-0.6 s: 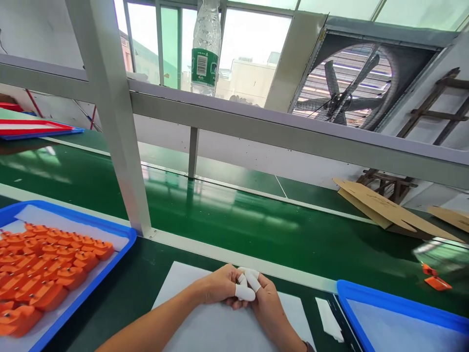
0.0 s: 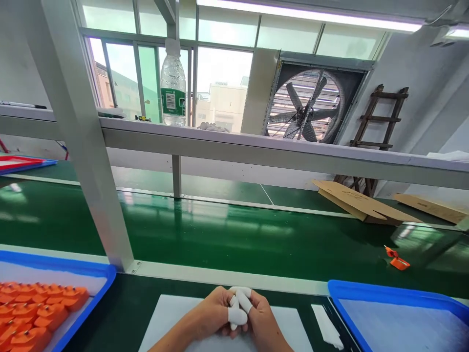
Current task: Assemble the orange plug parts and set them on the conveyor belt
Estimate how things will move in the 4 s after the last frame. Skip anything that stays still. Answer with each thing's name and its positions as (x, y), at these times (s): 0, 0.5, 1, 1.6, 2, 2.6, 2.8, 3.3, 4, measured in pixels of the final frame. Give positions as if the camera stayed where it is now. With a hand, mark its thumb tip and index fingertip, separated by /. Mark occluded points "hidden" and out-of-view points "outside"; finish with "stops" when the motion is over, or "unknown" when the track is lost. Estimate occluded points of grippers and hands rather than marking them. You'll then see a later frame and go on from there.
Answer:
left hand: (242, 321)/(244, 330) (248, 312)/(246, 327) (247, 315)/(243, 331) (247, 302)/(238, 332) (241, 292)/(236, 325) (246, 299)/(242, 324) stops
right hand: (237, 291)/(228, 294) (238, 289)/(230, 292) (236, 290)/(229, 291) (237, 297)/(229, 289) (229, 314)/(225, 289) (233, 310)/(226, 289) (233, 310)/(226, 288) stops

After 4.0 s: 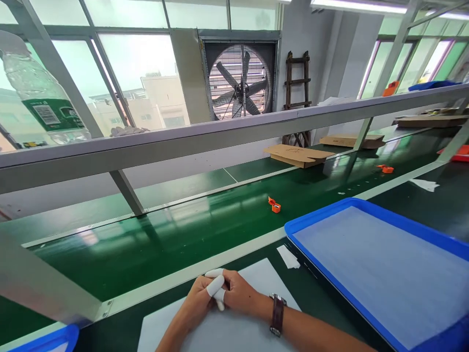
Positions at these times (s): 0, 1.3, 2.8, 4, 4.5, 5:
orange plastic plug: (275, 206) (213, 277) (215, 332) (209, 319) outside hidden
left hand: (222, 277)/(223, 308) (217, 272)/(227, 274) outside/(220, 324) (216, 335)/(213, 307) outside/(221, 317) outside
right hand: (211, 296)/(204, 277) (221, 273)/(217, 249) (231, 337)/(218, 327) (227, 319)/(222, 325) (229, 327)/(223, 333) (228, 347)/(221, 342)

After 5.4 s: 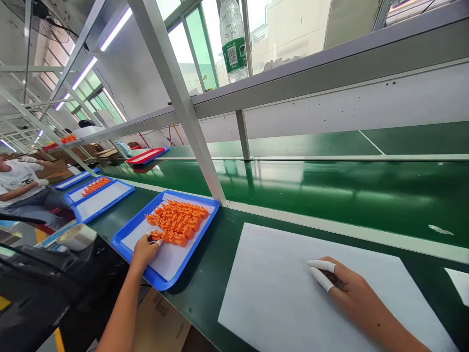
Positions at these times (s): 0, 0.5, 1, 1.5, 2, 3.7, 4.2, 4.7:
left hand: (161, 241)/(159, 235) (167, 219)/(161, 210) (316, 249)/(329, 247) (315, 244)/(321, 243) (321, 254)/(314, 257) (314, 251)/(323, 253) (316, 251)/(328, 253) (308, 253)/(317, 257)
right hand: (317, 273)/(308, 266) (319, 273)/(307, 267) (330, 269)/(320, 268) (339, 257)/(331, 257) (336, 254)/(324, 253) unknown

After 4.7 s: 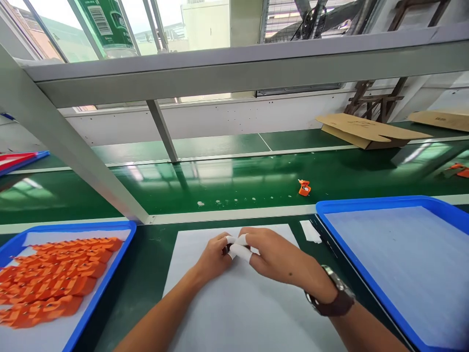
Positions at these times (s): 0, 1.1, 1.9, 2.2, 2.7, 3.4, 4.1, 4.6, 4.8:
orange plastic plug: (304, 188) (246, 208) (237, 244) (239, 241) (243, 240) (243, 239) (240, 237) stops
left hand: (230, 251)/(236, 252) (230, 235)/(231, 224) (229, 245)/(237, 236) (233, 243)/(235, 232) (237, 247)/(238, 231) (236, 250)/(239, 243) (238, 250)/(238, 237) (236, 251)/(241, 238) (235, 252)/(241, 242)
right hand: (247, 249)/(248, 258) (249, 215)/(251, 194) (242, 241)/(241, 235) (246, 248)/(242, 235) (247, 242)/(246, 232) (248, 251)/(242, 244) (248, 239)/(246, 236) (247, 249)/(242, 239) (247, 249)/(242, 240)

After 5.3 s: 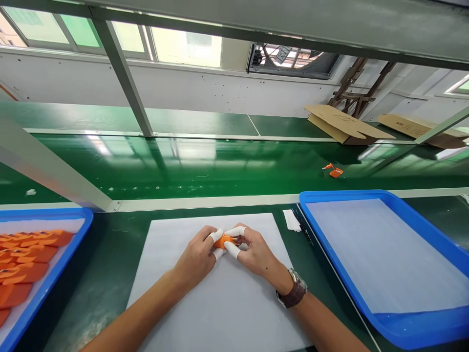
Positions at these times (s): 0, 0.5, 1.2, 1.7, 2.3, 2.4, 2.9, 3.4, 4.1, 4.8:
orange plastic plug: (224, 242) (226, 241) (226, 240) (224, 238) (227, 241) (228, 239) (215, 223) (223, 234) (220, 238) (199, 239)
left hand: (217, 244)/(223, 242) (216, 245)/(224, 244) (220, 244)/(229, 234) (220, 244)/(226, 230) (221, 246)/(232, 235) (221, 245)/(231, 231) (216, 232)/(210, 221) (217, 240)/(222, 222) (223, 242)/(219, 233) (211, 249)/(199, 231)
right hand: (229, 244)/(224, 239) (230, 242)/(228, 239) (234, 243)/(228, 237) (231, 244)/(226, 234) (234, 231)/(233, 237) (240, 226)/(237, 236) (238, 230)/(232, 231) (232, 244)/(225, 229) (236, 240)/(224, 232) (231, 247)/(225, 235)

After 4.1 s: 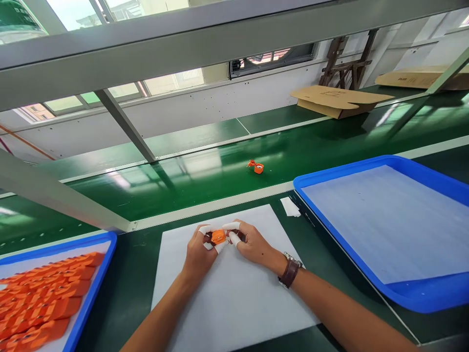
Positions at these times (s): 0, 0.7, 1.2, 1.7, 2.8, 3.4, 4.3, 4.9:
orange plastic plug: (218, 237) (198, 239) outside hidden hidden hidden hidden hidden
orange plastic plug: (257, 167) (257, 167) (257, 167) (257, 167) (210, 178) (211, 251) (207, 250) (211, 251)
left hand: (223, 240)/(218, 232) (209, 246)/(197, 233) outside unknown
right hand: (233, 235)/(220, 230) (230, 243)/(226, 233) (231, 246)/(225, 236) (231, 247)/(224, 238) (234, 240)/(222, 239) (226, 236)/(219, 228) (222, 252)/(215, 243) (224, 254)/(216, 247)

